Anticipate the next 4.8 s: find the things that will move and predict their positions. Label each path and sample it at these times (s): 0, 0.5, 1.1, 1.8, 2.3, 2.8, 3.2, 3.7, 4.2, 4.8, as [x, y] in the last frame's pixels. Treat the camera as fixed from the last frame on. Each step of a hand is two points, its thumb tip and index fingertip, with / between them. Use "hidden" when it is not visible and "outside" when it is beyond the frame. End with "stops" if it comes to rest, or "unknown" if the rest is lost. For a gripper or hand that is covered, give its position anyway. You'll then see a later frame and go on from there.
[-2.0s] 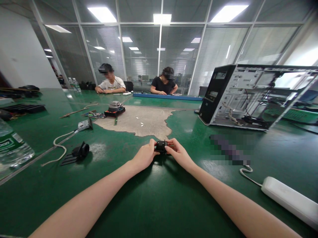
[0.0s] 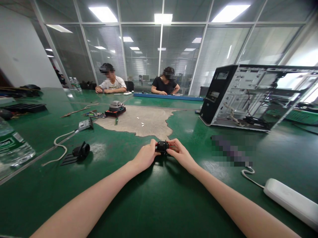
right hand: [167, 149]/[167, 144] [168, 147]/[167, 144] [168, 146]/[167, 144] [168, 146]/[166, 143] [168, 145]/[167, 143] [168, 146]/[166, 143] [168, 146]/[167, 143] [169, 145]/[168, 143] [174, 145]/[174, 139] [169, 147]/[168, 143]

